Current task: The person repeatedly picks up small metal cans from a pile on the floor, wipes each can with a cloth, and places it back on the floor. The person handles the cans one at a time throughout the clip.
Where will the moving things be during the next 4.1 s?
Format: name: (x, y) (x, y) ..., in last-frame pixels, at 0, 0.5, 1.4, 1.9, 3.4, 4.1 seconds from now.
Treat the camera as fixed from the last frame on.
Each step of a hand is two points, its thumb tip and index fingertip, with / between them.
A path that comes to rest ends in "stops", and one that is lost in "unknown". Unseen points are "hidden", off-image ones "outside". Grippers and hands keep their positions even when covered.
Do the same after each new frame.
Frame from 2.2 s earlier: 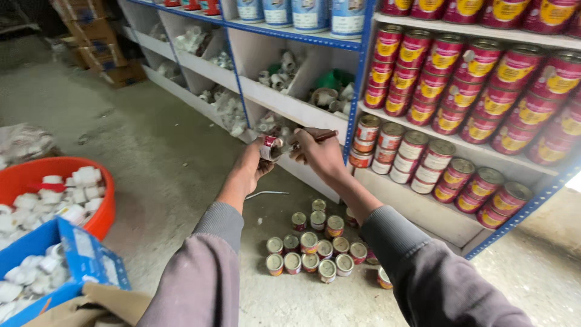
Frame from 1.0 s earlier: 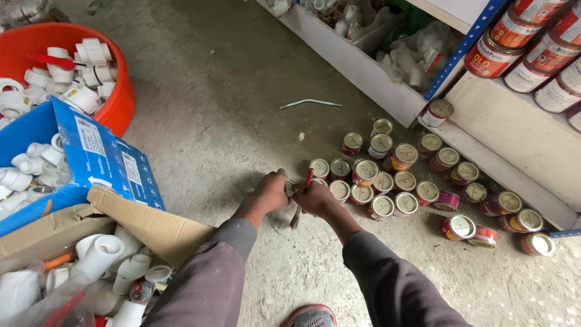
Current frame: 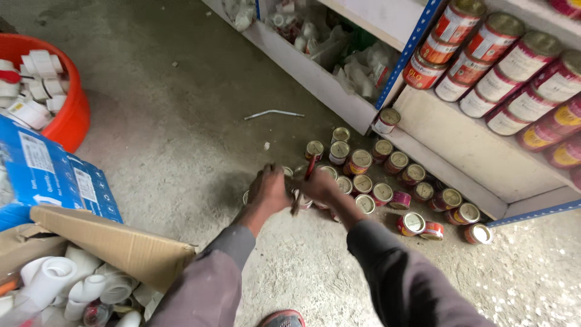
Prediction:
red-handled paintbrush: (305, 180) (395, 65) (425, 91) (423, 72) (396, 66) (401, 70)
small maroon and yellow can: (291, 189) (365, 69) (397, 86) (353, 80) (339, 86) (345, 95)
left hand: (288, 195)/(278, 173) (380, 68)/(358, 29) (416, 107)/(405, 70) (360, 99)/(357, 71) (341, 103)/(348, 75) (335, 111)/(351, 85)
right hand: (292, 184)/(296, 188) (385, 58)/(373, 59) (417, 85)/(415, 97) (404, 67)/(389, 76) (382, 49)/(369, 70) (399, 55)/(384, 67)

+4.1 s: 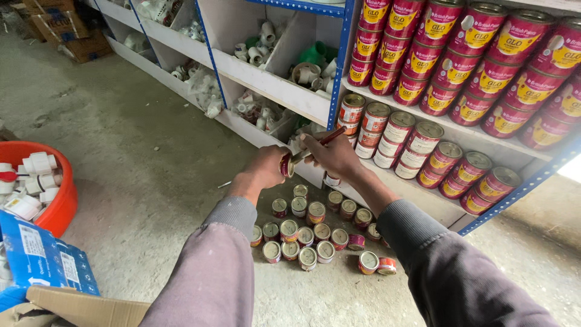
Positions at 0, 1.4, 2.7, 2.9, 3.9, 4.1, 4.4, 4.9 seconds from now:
red-handled paintbrush: (314, 147) (337, 129) (326, 136) (328, 129) (328, 121) (326, 126) (320, 129) (338, 112)
small maroon and yellow can: (287, 164) (296, 147) (295, 148) (289, 149) (288, 144) stops
left hand: (281, 178)/(291, 157) (303, 164)/(298, 137) (286, 155)/(300, 135) (282, 158)/(293, 135) (290, 156)/(292, 133) (294, 159)/(292, 133) (299, 158)/(293, 135) (296, 152)/(292, 129)
right hand: (309, 139)/(304, 146) (323, 119)/(318, 137) (312, 123)/(308, 140) (310, 129)/(319, 142) (316, 112)/(317, 130) (314, 123)/(319, 143) (305, 121)/(309, 144) (319, 106)/(328, 132)

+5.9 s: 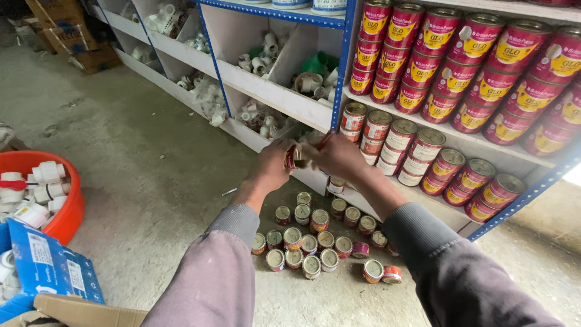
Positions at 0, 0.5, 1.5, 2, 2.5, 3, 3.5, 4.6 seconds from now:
red-handled paintbrush: (318, 147) (326, 134) (336, 132) (336, 133) (337, 134) (333, 119) (327, 131) (326, 126)
small maroon and yellow can: (294, 157) (293, 155) (290, 151) (288, 150) (279, 135) (277, 134) stops
left hand: (291, 167)/(293, 144) (300, 166)/(295, 145) (294, 162)/(292, 141) (301, 161)/(294, 139) (286, 130)/(279, 131) (273, 127)/(277, 132) (273, 125)/(276, 136) (268, 121)/(270, 134)
right hand: (297, 140)/(302, 159) (306, 129)/(312, 148) (326, 121)/(318, 138) (325, 123)/(321, 137) (318, 128)/(316, 151) (326, 107)/(314, 122) (312, 115)/(306, 128) (316, 109)/(305, 117)

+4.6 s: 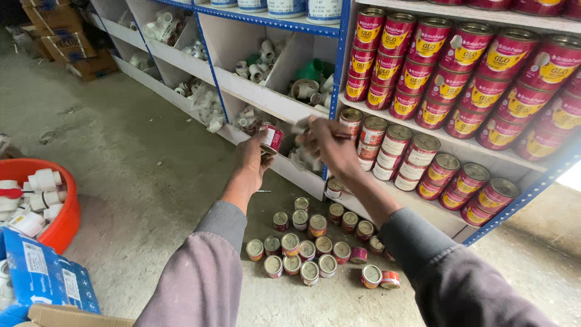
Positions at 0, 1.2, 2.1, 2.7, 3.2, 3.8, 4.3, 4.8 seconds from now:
red-handled paintbrush: (322, 132) (311, 135) (315, 139) (313, 148) (316, 142) (305, 152) (299, 155) (320, 144)
left hand: (265, 127)/(267, 139) (266, 125)/(267, 140) (262, 124)/(263, 142) (268, 124)/(266, 143) (254, 124)/(262, 142) (260, 124)/(263, 140) stops
right hand: (311, 115)/(301, 123) (304, 124)/(293, 126) (300, 125)/(291, 131) (303, 131)/(294, 150) (310, 128)/(297, 141) (299, 137)/(288, 144) (295, 145)/(297, 159) (307, 139)/(298, 149)

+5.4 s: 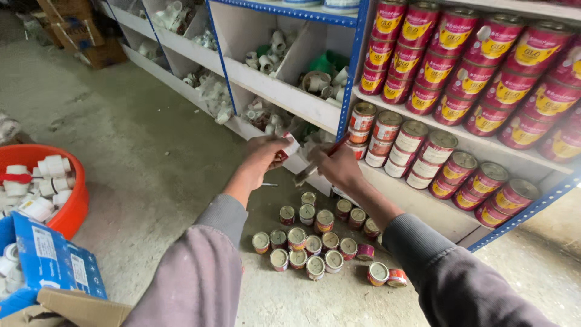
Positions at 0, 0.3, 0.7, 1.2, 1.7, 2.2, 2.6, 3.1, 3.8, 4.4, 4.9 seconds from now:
red-handled paintbrush: (321, 159) (283, 203) (245, 258) (236, 274) (264, 248) (312, 245) (315, 209) (352, 141) (346, 159) (359, 139) (355, 142)
small maroon and yellow can: (286, 147) (255, 205) (217, 254) (214, 264) (213, 265) (213, 265) (213, 265) hidden hidden hidden hidden
small pink-red and yellow can: (297, 239) (297, 239) (297, 239) (297, 239) (297, 239) (298, 239) (304, 217) (306, 163) (294, 155) (297, 167) (301, 151)
left hand: (288, 136)/(283, 141) (271, 217)/(253, 191) (224, 263)/(217, 243) (211, 268)/(208, 252) (252, 247)/(257, 235) (296, 247)/(292, 229) (306, 221)/(301, 213) (312, 155)/(304, 157) (289, 140)/(290, 157) (299, 161)/(285, 160) (299, 145)/(297, 153)
right hand: (314, 153)/(309, 165) (269, 201)/(280, 215) (235, 257)/(232, 251) (227, 275)/(224, 262) (249, 246)/(260, 252) (306, 239)/(309, 245) (306, 207)/(314, 219) (336, 139)/(335, 152) (337, 159)/(342, 168) (361, 128)/(348, 142) (363, 131)/(349, 144)

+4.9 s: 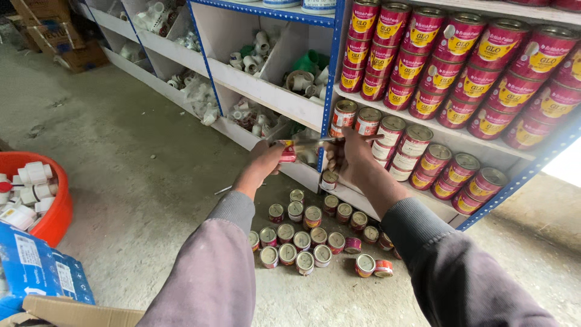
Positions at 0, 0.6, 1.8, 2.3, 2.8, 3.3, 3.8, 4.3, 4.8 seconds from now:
red-handled paintbrush: (336, 140) (328, 145) (315, 140) (327, 122) (331, 127) (330, 135) (328, 135) (335, 135) (317, 146)
small pink-red and yellow can: (285, 151) (279, 149) (273, 145) (277, 146) (286, 155) (277, 151) (283, 151) (275, 141) (289, 155)
left hand: (283, 145)/(281, 153) (271, 138)/(280, 154) (265, 136)/(276, 148) (270, 136)/(276, 148) (284, 139)/(284, 143) (282, 142)/(281, 147) (281, 140)/(278, 146) (264, 132)/(274, 145) (286, 133)/(287, 158)
right hand: (343, 129)/(331, 142) (316, 148)/(313, 158) (306, 129)/(298, 147) (322, 109)/(313, 120) (320, 114)/(312, 125) (315, 130)/(311, 146) (316, 136)/(315, 147) (319, 133)/(317, 140) (295, 150)/(305, 139)

